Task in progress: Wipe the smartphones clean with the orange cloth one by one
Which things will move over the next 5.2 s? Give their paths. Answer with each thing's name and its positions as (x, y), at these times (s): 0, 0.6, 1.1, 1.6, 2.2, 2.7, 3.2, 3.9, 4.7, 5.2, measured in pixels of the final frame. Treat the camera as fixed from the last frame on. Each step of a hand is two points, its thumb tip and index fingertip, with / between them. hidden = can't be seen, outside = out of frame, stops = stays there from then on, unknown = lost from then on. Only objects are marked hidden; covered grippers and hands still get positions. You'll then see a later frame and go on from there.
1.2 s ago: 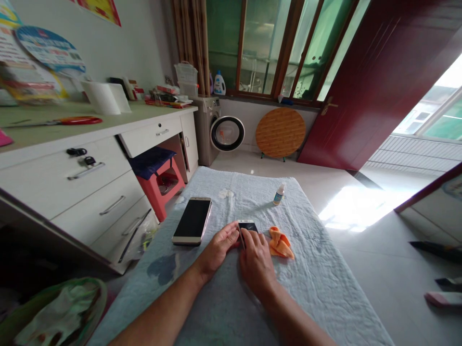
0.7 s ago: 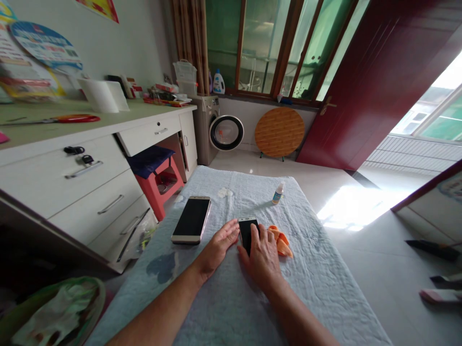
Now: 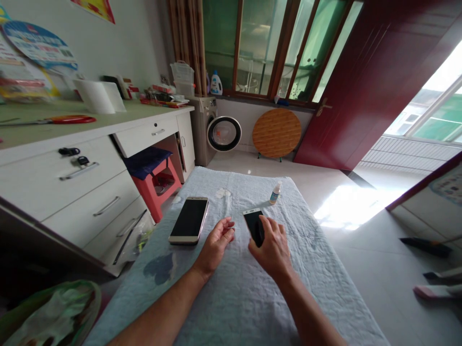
white smartphone with black screen: (257, 228) (299, 224) (299, 226) stops
gold smartphone with black screen: (189, 219) (189, 219) (189, 219) (189, 219) (189, 219) (189, 219) (192, 218) (195, 211) (238, 239) (240, 246)
orange cloth: (276, 242) (276, 242) (276, 242) (276, 242) (276, 242) (269, 239) (263, 234) stops
left hand: (234, 229)/(232, 219) (236, 234)/(233, 221) (237, 235)/(234, 222) (238, 237)/(235, 223) (238, 244)/(243, 229) (211, 217)/(205, 197) (203, 220)/(187, 203) (201, 216)/(188, 197) (239, 248)/(234, 225) (234, 281)/(238, 233)
right hand: (256, 238)/(259, 217) (293, 227)/(302, 213) (293, 230)/(303, 217) (293, 230)/(303, 217) (291, 226)/(304, 214) (265, 240)/(264, 223) (266, 235)/(261, 221) (267, 234)/(264, 231) (266, 235)/(263, 236) (263, 234)/(263, 226)

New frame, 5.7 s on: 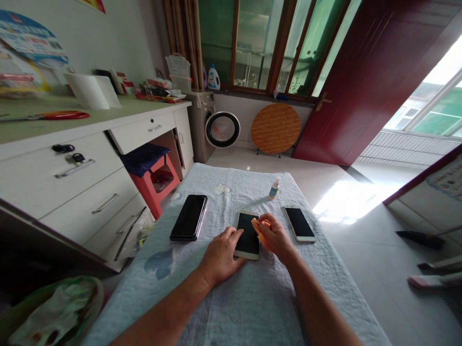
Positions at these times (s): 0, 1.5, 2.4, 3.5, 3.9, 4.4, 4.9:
orange cloth: (259, 230) (253, 247) (254, 222) (252, 253) (256, 254) (262, 256) (258, 226)
right hand: (258, 223)/(260, 225) (254, 250)/(246, 252) (257, 225)/(251, 223) (256, 252)/(249, 255) (242, 255)/(237, 259) (269, 255)/(258, 260) (263, 226)/(258, 227)

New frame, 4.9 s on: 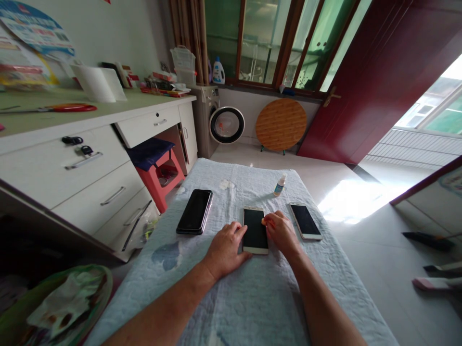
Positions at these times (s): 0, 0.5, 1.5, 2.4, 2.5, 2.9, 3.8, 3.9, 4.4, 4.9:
orange cloth: (264, 222) (267, 240) (255, 224) (254, 228) (256, 225) (266, 223) (259, 214) (265, 214) (246, 209) (258, 209)
right hand: (269, 223)/(263, 223) (267, 241)/(265, 243) (257, 223)/(255, 225) (256, 229)/(253, 232) (258, 225)/(256, 227) (262, 209)/(261, 211) (260, 213)/(259, 214) (263, 208)/(263, 210) (251, 210)/(245, 209) (260, 209)/(256, 209)

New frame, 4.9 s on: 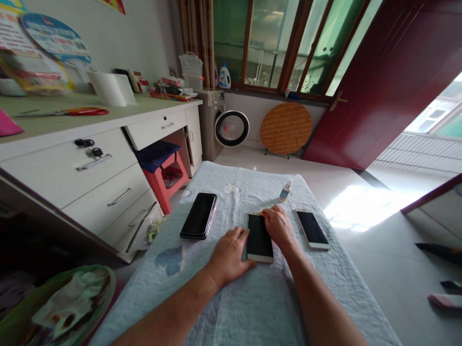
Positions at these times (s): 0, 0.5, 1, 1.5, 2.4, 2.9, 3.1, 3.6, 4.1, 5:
orange cloth: (263, 214) (258, 214) (252, 213) (256, 213) (252, 230) (262, 214) (253, 218) (253, 244) (256, 225) (255, 244)
left hand: (255, 264)/(252, 233) (255, 264)/(252, 234) (255, 264)/(252, 234) (254, 263)/(251, 234) (255, 263)/(251, 229) (254, 263)/(252, 234) (254, 263)/(250, 229) (253, 263)/(249, 222) (255, 263)/(249, 226) (256, 263)/(252, 229)
right hand: (265, 214)/(261, 214) (261, 215)/(256, 214) (258, 215)/(252, 213) (261, 215)/(256, 213) (257, 231)/(251, 233) (265, 215)/(261, 216) (256, 218)/(252, 219) (259, 246)/(251, 251) (258, 225)/(254, 226) (260, 246)/(253, 250)

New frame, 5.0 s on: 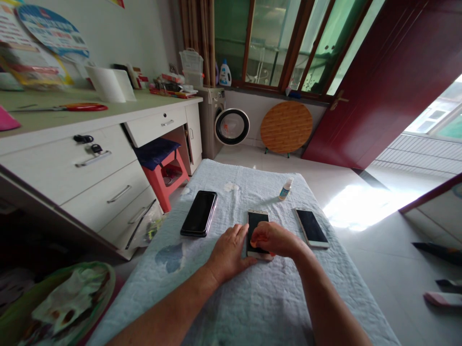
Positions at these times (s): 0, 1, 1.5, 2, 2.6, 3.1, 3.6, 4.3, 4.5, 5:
orange cloth: (256, 242) (249, 210) (269, 221) (263, 242) (261, 216) (270, 231) (262, 240) (269, 217) (270, 218) (264, 209)
right hand: (260, 244)/(253, 247) (252, 208)/(249, 209) (267, 212)/(266, 212) (266, 243)/(261, 244) (262, 216)/(260, 218) (267, 228)/(266, 229) (263, 241)/(260, 242) (268, 213)/(267, 217) (269, 212)/(267, 214) (267, 207)/(263, 210)

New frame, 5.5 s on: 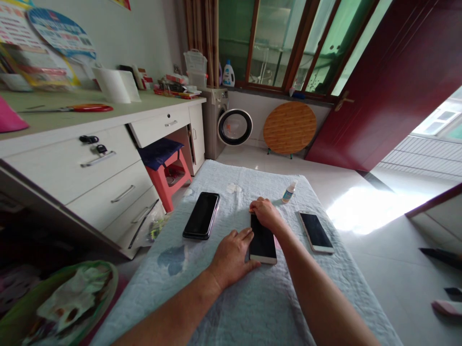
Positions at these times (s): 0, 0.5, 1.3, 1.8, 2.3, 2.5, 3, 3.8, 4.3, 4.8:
orange cloth: (252, 210) (265, 212) (253, 208) (270, 211) (278, 236) (280, 242) (280, 240) (277, 234) (283, 253) (291, 267)
right hand: (255, 209)/(250, 212) (267, 211)/(263, 213) (255, 209)/(252, 211) (270, 211)/(268, 213) (276, 225)/(273, 228) (277, 235)/(276, 241) (276, 234)/(275, 239) (273, 222)/(272, 228) (278, 244)/(277, 250) (283, 260)/(282, 268)

